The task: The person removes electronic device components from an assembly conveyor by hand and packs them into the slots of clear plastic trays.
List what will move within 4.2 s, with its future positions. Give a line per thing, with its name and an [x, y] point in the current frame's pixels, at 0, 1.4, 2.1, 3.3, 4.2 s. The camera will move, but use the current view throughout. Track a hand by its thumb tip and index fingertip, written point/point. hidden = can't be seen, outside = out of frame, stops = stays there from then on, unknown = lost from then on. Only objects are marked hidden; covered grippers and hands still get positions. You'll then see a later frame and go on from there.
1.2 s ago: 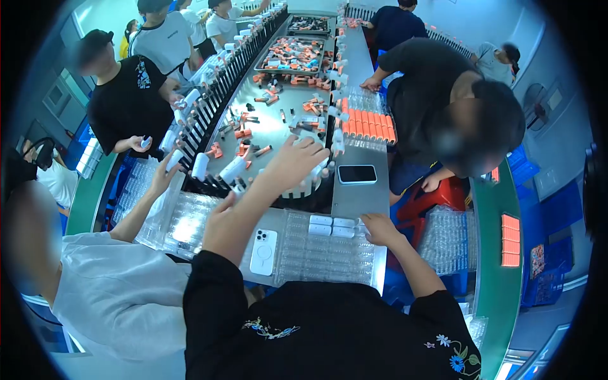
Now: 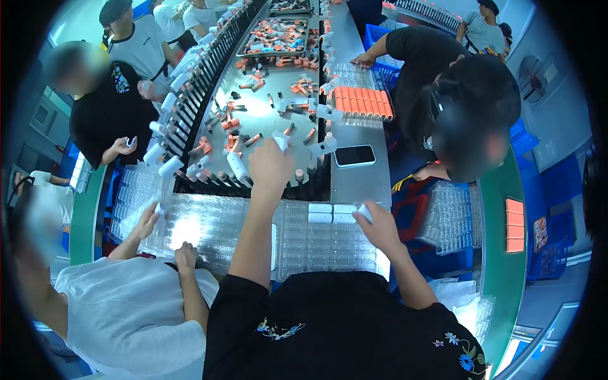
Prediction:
white plastic device shell: [364, 214] [285, 150] hidden hidden hidden
white plastic device shell: [345, 209] [340, 196] [300, 190] hidden hidden
white plastic device shell: [344, 218] [342, 206] hidden hidden hidden
white plastic device shell: [320, 208] [320, 208] hidden [312, 140] hidden
white plastic device shell: [320, 218] [320, 218] hidden hidden [331, 162]
left hand: [286, 151]/[274, 150] [294, 154]/[280, 154] [325, 212]/[327, 196] [322, 145]/[295, 135] [337, 172]/[334, 151]
right hand: [355, 215]/[363, 208] [344, 207]/[337, 188] [295, 204]/[298, 183] [362, 236]/[362, 229] [480, 201]/[478, 202]

